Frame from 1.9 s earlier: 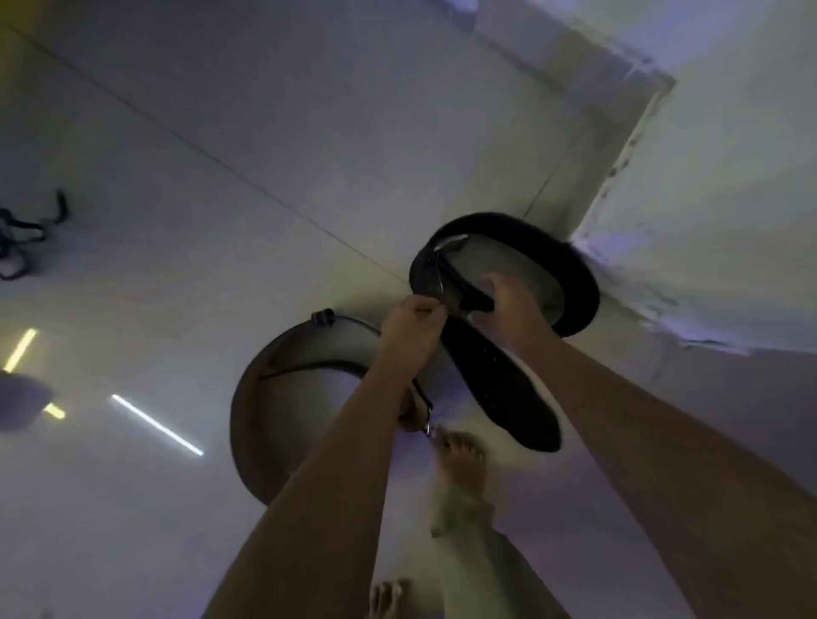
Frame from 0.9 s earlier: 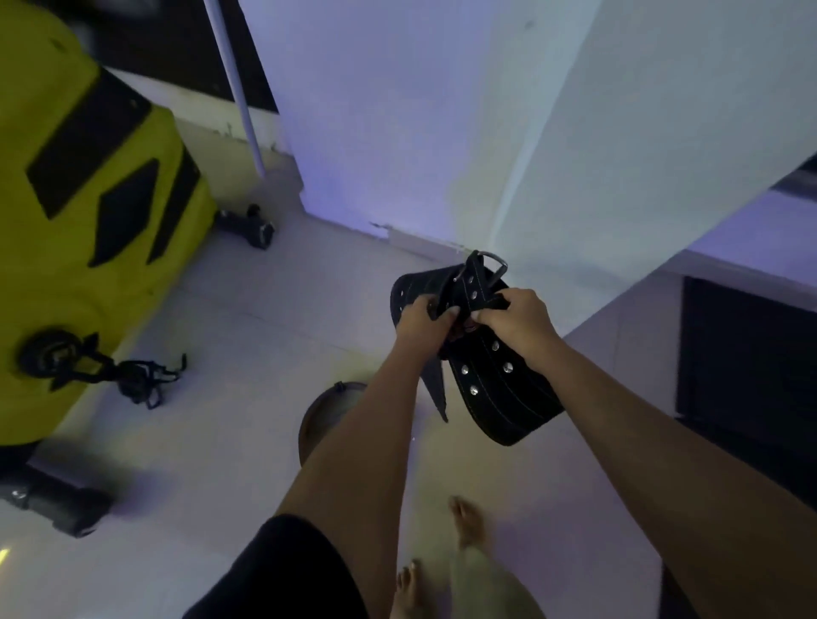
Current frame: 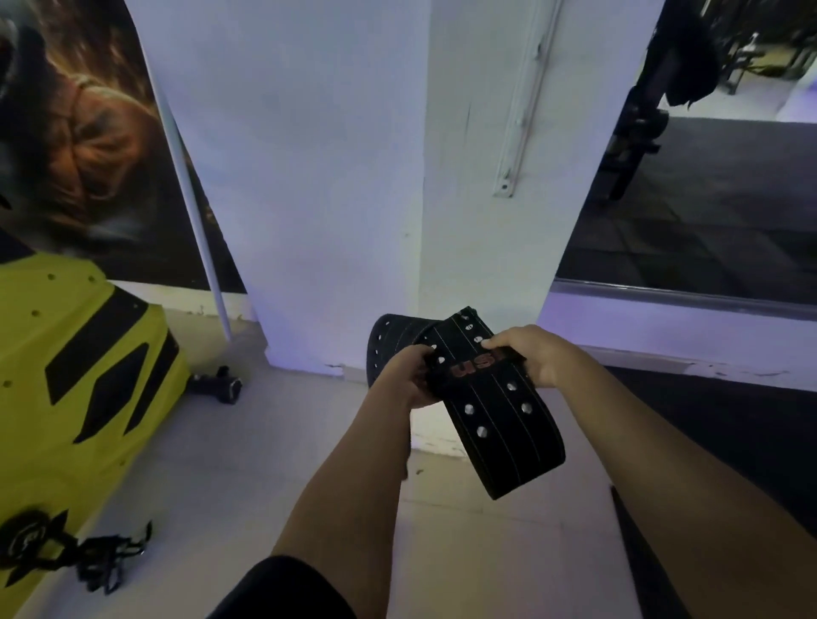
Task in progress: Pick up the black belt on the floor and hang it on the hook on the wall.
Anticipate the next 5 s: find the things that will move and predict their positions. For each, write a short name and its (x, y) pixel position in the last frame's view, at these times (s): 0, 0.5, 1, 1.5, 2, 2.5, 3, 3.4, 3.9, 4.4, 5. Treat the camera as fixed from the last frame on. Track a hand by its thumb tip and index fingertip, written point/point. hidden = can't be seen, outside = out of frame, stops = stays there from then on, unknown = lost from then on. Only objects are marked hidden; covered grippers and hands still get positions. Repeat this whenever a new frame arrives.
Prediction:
black USI weightlifting belt: (479, 396) (506, 354) (478, 381) (495, 340) (517, 247) (605, 188) (602, 193) (595, 210) (635, 190) (672, 141) (650, 132)
left hand: (439, 359)/(447, 365) (436, 283)/(441, 300) (456, 230)/(464, 237) (517, 175)/(519, 191) (549, 90)/(550, 113) (616, 104)/(614, 103) (615, 158)/(614, 136) (571, 227)/(576, 214) outside outside outside
right hand: (480, 349)/(484, 356) (499, 286)/(507, 284) (493, 259)/(498, 260) (539, 202)/(562, 179) (608, 16)/(612, 33) outside outside outside outside (671, 130)/(663, 108) outside

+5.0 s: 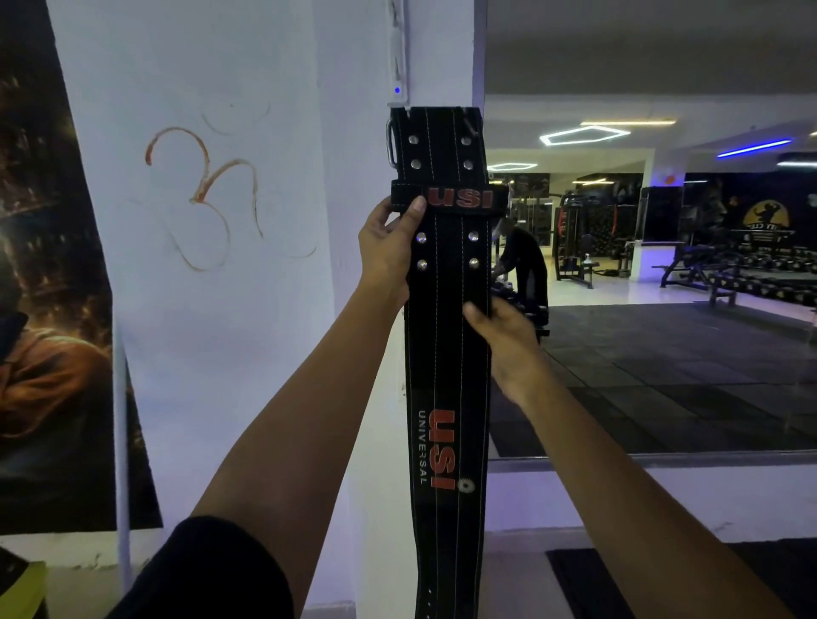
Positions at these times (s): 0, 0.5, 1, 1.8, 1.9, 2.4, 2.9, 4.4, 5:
black USI weightlifting belt: (447, 376) (435, 394) (424, 403) (424, 406) (425, 401) (420, 339) (411, 275) (409, 276) (406, 315)
left hand: (424, 205)/(413, 203) (421, 227)/(417, 221) (398, 186)/(414, 199) (365, 161)/(394, 172) (367, 157)/(393, 167) (379, 142)/(393, 167) (373, 95)/(389, 109) (384, 172)/(402, 184) (376, 283)/(375, 279)
right hand: (460, 310)/(458, 301) (454, 206)/(458, 216) (448, 228)/(437, 217) (456, 171)/(429, 186) (461, 164)/(434, 177) (451, 148)/(431, 157) (436, 98)/(419, 107) (427, 171)/(415, 185) (422, 280)/(427, 276)

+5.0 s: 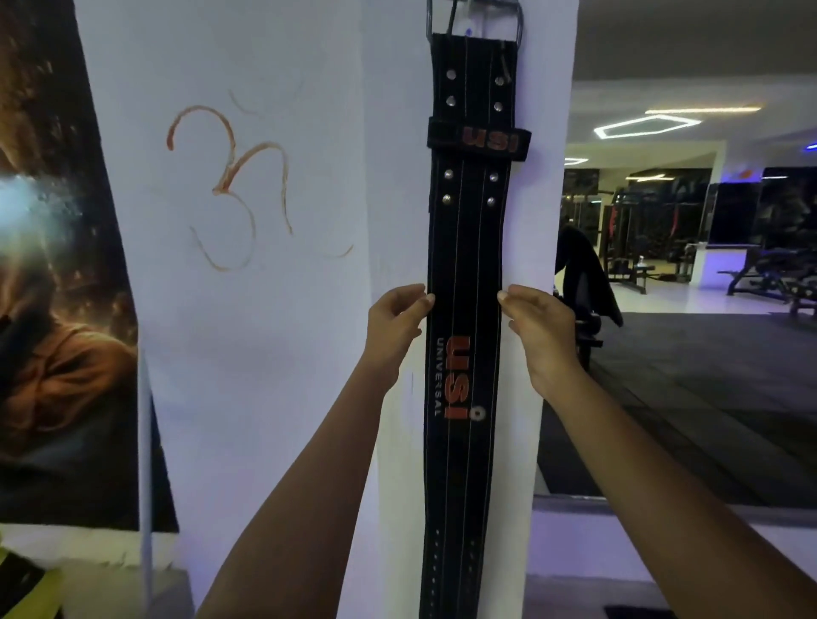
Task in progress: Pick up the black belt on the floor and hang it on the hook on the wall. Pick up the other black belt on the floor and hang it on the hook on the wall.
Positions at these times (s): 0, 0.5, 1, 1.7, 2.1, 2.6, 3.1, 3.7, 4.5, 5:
black Rishi Fitness belt with tan lining: hidden outside outside outside outside outside outside (585, 609) (492, 438) (509, 426)
left hand: (432, 298)/(428, 292) outside/(265, 602) outside outside outside outside (410, 527)/(411, 531) (505, 252)/(514, 263) (509, 244)/(519, 263) (501, 321)/(504, 329)
right hand: (497, 297)/(500, 290) (335, 596)/(343, 574) outside outside outside outside (432, 528)/(428, 503) (519, 284)/(509, 280) (528, 195)/(527, 164) (522, 169)/(524, 130)

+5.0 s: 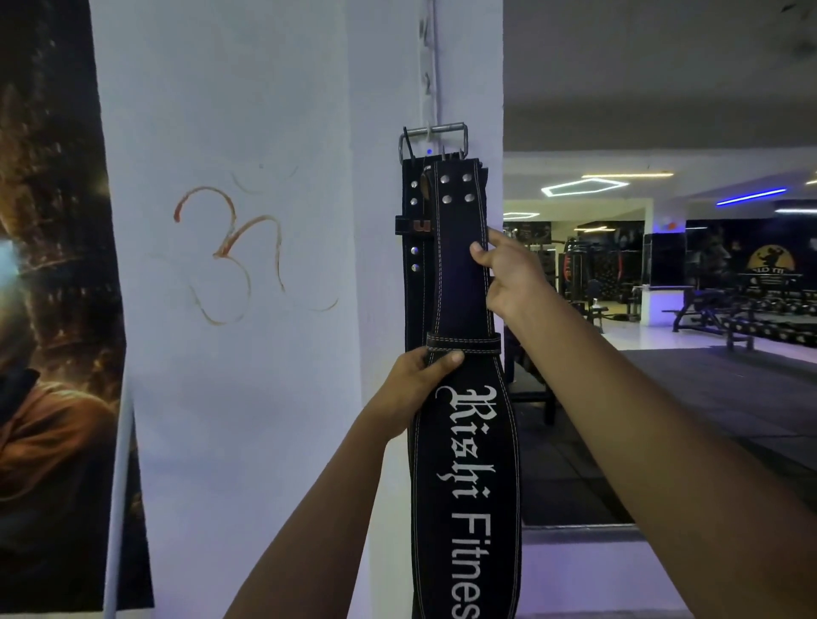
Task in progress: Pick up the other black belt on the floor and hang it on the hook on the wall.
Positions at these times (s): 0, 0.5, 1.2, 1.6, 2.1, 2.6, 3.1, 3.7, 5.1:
black Rishi Fitness belt with tan lining: (465, 415) (478, 423) (486, 427) (498, 417) (504, 407) (507, 390) (500, 409) (457, 409) (446, 273)
left hand: (460, 355)/(464, 361) (480, 430)/(478, 421) (469, 294)/(481, 296) (474, 244)/(481, 236) (469, 212)/(473, 208) (465, 197)/(470, 194) (473, 227)/(484, 220) (432, 171)/(415, 159) (414, 86)/(427, 98)
right hand: (468, 254)/(467, 228) (488, 268)/(492, 243) (494, 277)/(497, 251) (496, 331)/(495, 327) (487, 369)/(489, 361) (497, 328)/(506, 350) (484, 196)/(484, 211) (465, 177)/(461, 160) (449, 79)/(441, 84)

